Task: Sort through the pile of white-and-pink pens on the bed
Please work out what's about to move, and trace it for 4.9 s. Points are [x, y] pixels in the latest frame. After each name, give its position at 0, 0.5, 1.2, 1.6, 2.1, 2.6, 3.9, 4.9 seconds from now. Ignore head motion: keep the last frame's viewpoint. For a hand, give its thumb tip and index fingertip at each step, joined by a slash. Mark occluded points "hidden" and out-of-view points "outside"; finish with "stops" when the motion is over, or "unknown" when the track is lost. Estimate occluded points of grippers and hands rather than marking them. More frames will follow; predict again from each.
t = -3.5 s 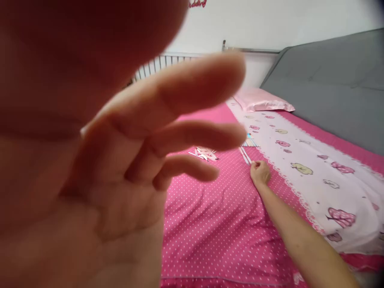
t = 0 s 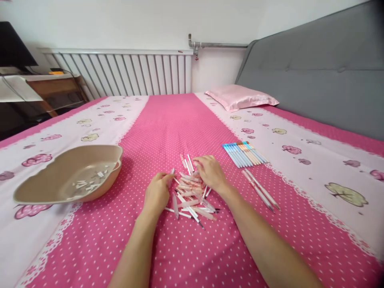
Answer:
white pen refill: [190, 163] [190, 163] [190, 163] [190, 163] [188, 158] [191, 155] [194, 154] [186, 149]
translucent pink pen barrel: [172, 173] [171, 173] [165, 175] [161, 177] stops
pink pen grip section: hidden hidden hidden hidden hidden hidden [178, 197] [184, 183]
left hand: [164, 183]/[176, 176] [166, 184]/[175, 177] [168, 182]/[170, 179] [176, 186]/[180, 182] [185, 191]/[189, 189] [177, 175]/[177, 173] [178, 201]/[174, 212] [186, 183]/[185, 182]
right hand: [196, 164]/[192, 162] [189, 170]/[185, 170] [192, 171]/[184, 169] [193, 171]/[187, 168] [194, 170]/[188, 168] [195, 167]/[190, 165] [197, 164]/[193, 162] [191, 164]/[200, 130]

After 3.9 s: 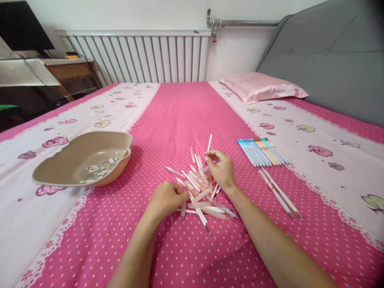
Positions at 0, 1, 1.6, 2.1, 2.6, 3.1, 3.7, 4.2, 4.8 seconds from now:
white pen refill: [209, 147] [208, 141] [201, 143] [195, 151] [193, 154] [185, 165] [172, 160] [154, 156] [157, 157]
pink pen grip section: [187, 190] [195, 177] [196, 177] [195, 177] [193, 176] [189, 177] [180, 175] hidden hidden
left hand: [186, 195]/[182, 205] [197, 178]/[196, 176] [198, 180]/[197, 179] [197, 178]/[196, 178] [196, 178]/[195, 176] [192, 176]/[192, 174] [180, 169]/[179, 169] [165, 165]/[163, 165] [167, 166]/[165, 166]
right hand: [209, 158]/[204, 155] [206, 158]/[220, 119] [202, 163]/[210, 123] [201, 165]/[200, 133] [198, 167]/[196, 137] [197, 166]/[186, 156] [202, 167]/[189, 146] [179, 189]/[175, 179] [177, 193]/[172, 179]

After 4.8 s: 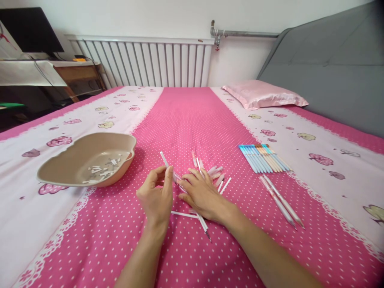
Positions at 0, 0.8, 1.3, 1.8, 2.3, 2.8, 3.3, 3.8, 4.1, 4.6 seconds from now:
white pen refill: [164, 160] [165, 160] [166, 160] [168, 161] [184, 165] [199, 171] [200, 171] [197, 173] hidden hidden
translucent pink pen barrel: [176, 176] [186, 166] [190, 184] [189, 179] [214, 140] [219, 140] [210, 145] [202, 151] [197, 155] [196, 157]
left hand: [171, 169]/[169, 168] [171, 169]/[170, 168] [172, 169]/[171, 168] [174, 170]/[172, 169] [188, 175]/[187, 175] [200, 182]/[197, 182] [200, 183]/[198, 182] [199, 181]/[197, 182] stops
right hand: [179, 196]/[175, 182] [192, 184]/[189, 173] [201, 184]/[200, 183] [199, 178]/[199, 179] [212, 152]/[210, 153] [212, 153]/[209, 154] [205, 158]/[202, 158] [200, 164]/[197, 164] [197, 167]/[194, 169] [196, 169]/[194, 169]

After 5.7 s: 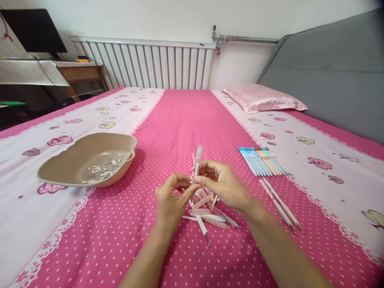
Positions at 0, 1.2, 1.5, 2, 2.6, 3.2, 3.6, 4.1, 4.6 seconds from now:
translucent pink pen barrel: [198, 160] [202, 157] [207, 160] [206, 160] [205, 159] [203, 158] stops
left hand: [199, 185]/[190, 182] [201, 185]/[201, 181] [202, 186]/[203, 182] [203, 187]/[205, 182] [203, 186]/[206, 183] [202, 186]/[203, 182] [201, 185]/[204, 182] [200, 185]/[204, 181] [203, 186]/[204, 187]
right hand: [195, 178]/[195, 173] [200, 169]/[197, 164] [200, 169]/[202, 163] [202, 169]/[202, 161] [199, 169]/[199, 162] [198, 170]/[203, 165] [201, 170]/[198, 165] [200, 169]/[197, 166] [196, 171]/[201, 168]

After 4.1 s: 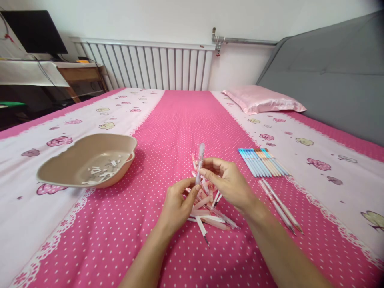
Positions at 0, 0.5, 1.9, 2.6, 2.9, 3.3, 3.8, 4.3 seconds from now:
left hand: [200, 186]/[204, 182] [203, 187]/[204, 187] [204, 188]/[207, 189] [202, 186]/[208, 185] [203, 187]/[208, 185] stops
right hand: [199, 170]/[197, 166] [196, 172]/[201, 169] [197, 175]/[200, 160] [200, 170]/[197, 157] [200, 172]/[199, 158] [199, 171]/[199, 154] [199, 172]/[198, 156] [197, 173]/[200, 157]

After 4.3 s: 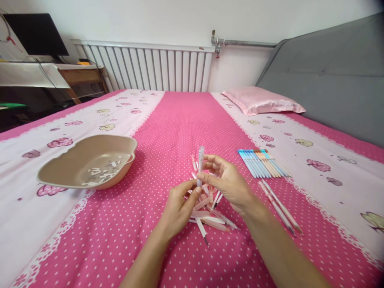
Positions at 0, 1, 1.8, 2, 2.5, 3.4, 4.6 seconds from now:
left hand: [202, 188]/[207, 189] [202, 187]/[207, 190] [202, 188]/[207, 187] [204, 190]/[207, 191] [200, 187]/[204, 193] [204, 189]/[197, 195] [203, 188]/[200, 190]
right hand: [197, 175]/[200, 159] [197, 176]/[199, 159] [198, 175]/[199, 159] [197, 176]/[199, 161] [199, 173]/[195, 156] [195, 179]/[196, 165] [195, 179]/[196, 163]

